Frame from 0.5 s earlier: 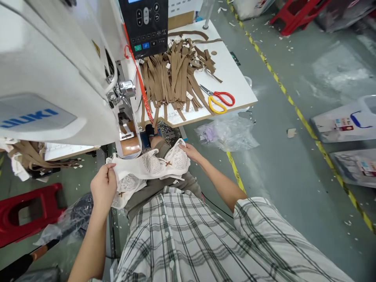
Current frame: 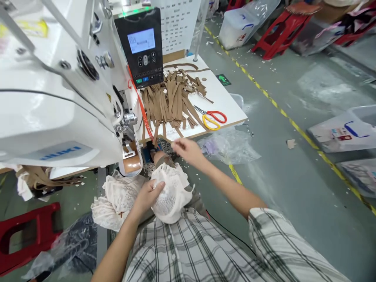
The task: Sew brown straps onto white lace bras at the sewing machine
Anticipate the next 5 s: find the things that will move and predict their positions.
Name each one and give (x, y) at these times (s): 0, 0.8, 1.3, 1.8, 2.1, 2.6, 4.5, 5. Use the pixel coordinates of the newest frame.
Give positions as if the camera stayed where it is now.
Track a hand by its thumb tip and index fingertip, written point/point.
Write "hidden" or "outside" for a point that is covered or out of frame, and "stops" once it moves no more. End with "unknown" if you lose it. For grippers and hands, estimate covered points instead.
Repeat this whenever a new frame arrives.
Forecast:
white lace bra: (170, 192) (164, 199) (156, 201) (154, 212) (150, 206) (154, 204) (137, 187) (139, 186)
brown strap: hidden (172, 123) (159, 125) (154, 170) (157, 157) (144, 179) hidden hidden
left hand: (167, 182)/(166, 192) (151, 187)/(153, 194) (142, 189)/(145, 193) (153, 193)/(147, 206) (144, 190)/(140, 206) (146, 196)/(146, 194) (127, 169)/(134, 167) (124, 172)/(130, 171)
right hand: (169, 143)/(170, 147) (167, 112)/(171, 112) (158, 116)/(161, 118) (151, 178)/(151, 179) (156, 169)/(156, 174) (142, 179)/(141, 183) unknown

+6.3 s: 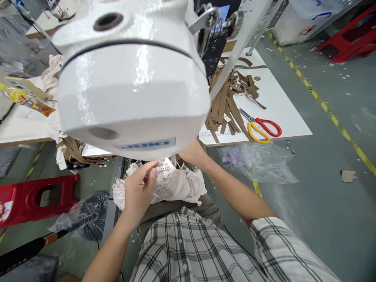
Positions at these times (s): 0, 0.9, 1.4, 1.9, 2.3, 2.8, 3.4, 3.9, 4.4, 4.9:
white lace bra: (176, 183) (183, 181) (184, 181) (181, 180) (176, 181) (172, 180) (169, 180) (194, 191) (225, 182) (190, 176)
brown strap: hidden hidden hidden hidden hidden hidden hidden (189, 160) (254, 157) (184, 160)
left hand: (154, 171)/(158, 164) (174, 176)/(173, 160) (174, 176)/(174, 159) (166, 175)/(159, 160) (161, 171)/(156, 162) (158, 170)/(153, 161) (156, 171)/(151, 161) (182, 203)/(175, 178) (158, 175)/(156, 165) (179, 195)/(179, 186)

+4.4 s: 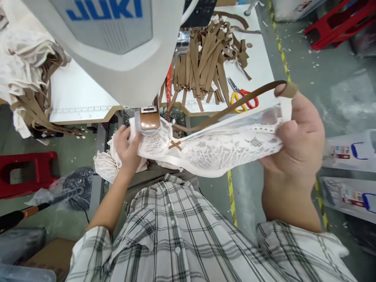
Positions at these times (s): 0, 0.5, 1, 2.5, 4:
white lace bra: (203, 147) (173, 148) (172, 141) stops
white lace bra: hidden hidden hidden (118, 163) (173, 157)
brown strap: (232, 108) (168, 130) hidden hidden hidden
left hand: (140, 140)/(138, 130) (162, 163)/(162, 155) (158, 141)/(161, 138) (107, 174)/(106, 182) (165, 150)/(162, 139)
right hand: (278, 128)/(277, 89) (172, 173)/(166, 157) (186, 136)/(178, 130) (128, 181)/(123, 164) (205, 89)/(200, 95)

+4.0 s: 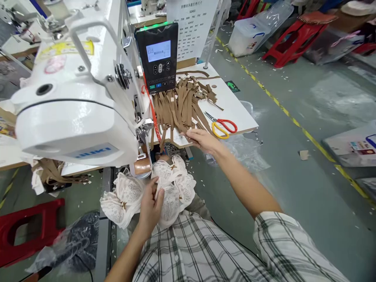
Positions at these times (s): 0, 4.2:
white lace bra: (170, 196) (146, 181)
left hand: (162, 190)/(158, 178) (129, 176)/(135, 171)
right hand: (185, 132)/(183, 136) (140, 147)/(139, 146)

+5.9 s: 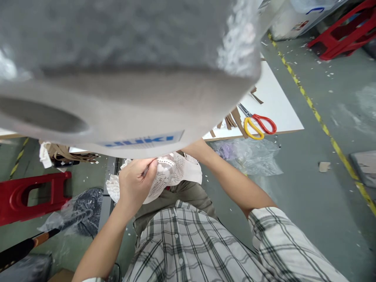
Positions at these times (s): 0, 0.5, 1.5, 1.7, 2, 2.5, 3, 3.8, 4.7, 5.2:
white lace bra: (169, 172) (168, 172) (163, 174) (161, 175) (167, 178) (182, 179) (180, 176) (186, 204) (174, 216) (179, 200)
brown strap: hidden hidden hidden hidden (175, 152) (177, 165) hidden hidden hidden hidden
brown strap: hidden hidden hidden hidden hidden hidden hidden (210, 121) (196, 183) (178, 174)
left hand: (153, 162)/(159, 160) (151, 162)/(156, 159) (146, 162)/(152, 159) (145, 161)/(151, 158) (157, 173)/(162, 169) (176, 196)/(176, 200) (161, 170)/(157, 166) (182, 184)/(173, 195) (167, 188)/(166, 197) (176, 194)/(174, 199)

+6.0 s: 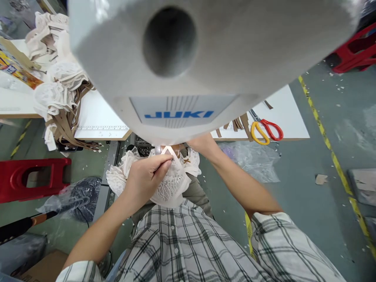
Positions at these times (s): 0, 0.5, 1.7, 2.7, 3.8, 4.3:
white lace bra: (170, 180) (172, 180) (172, 173) (171, 169) (181, 165) (184, 164)
left hand: (168, 162)/(173, 160) (169, 152)/(175, 152) (164, 154)/(169, 152) (154, 154)/(157, 149) (180, 166)/(179, 149) (178, 163)/(179, 148)

